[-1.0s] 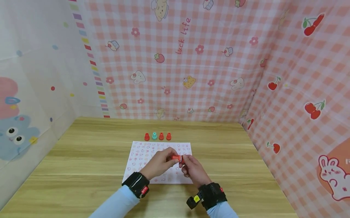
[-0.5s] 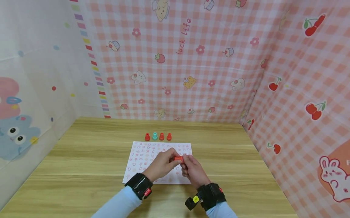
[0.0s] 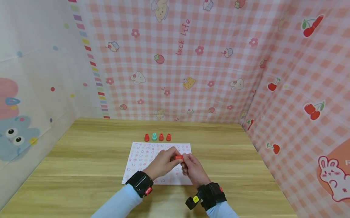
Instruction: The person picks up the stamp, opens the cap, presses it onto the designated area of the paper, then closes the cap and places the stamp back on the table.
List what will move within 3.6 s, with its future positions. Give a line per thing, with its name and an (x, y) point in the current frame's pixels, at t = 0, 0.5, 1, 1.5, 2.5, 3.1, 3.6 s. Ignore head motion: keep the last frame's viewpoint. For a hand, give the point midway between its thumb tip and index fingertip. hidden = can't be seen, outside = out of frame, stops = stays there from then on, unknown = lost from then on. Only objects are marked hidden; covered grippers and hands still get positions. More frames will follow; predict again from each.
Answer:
small red stamp: (178, 157) (180, 157) (179, 157) (179, 153) (176, 140) (177, 137) (178, 140)
left hand: (181, 157) (181, 157) (181, 157) (180, 153) (177, 138) stops
right hand: (181, 154) (181, 155) (181, 154) (184, 154) (187, 168) (187, 169) (189, 171)

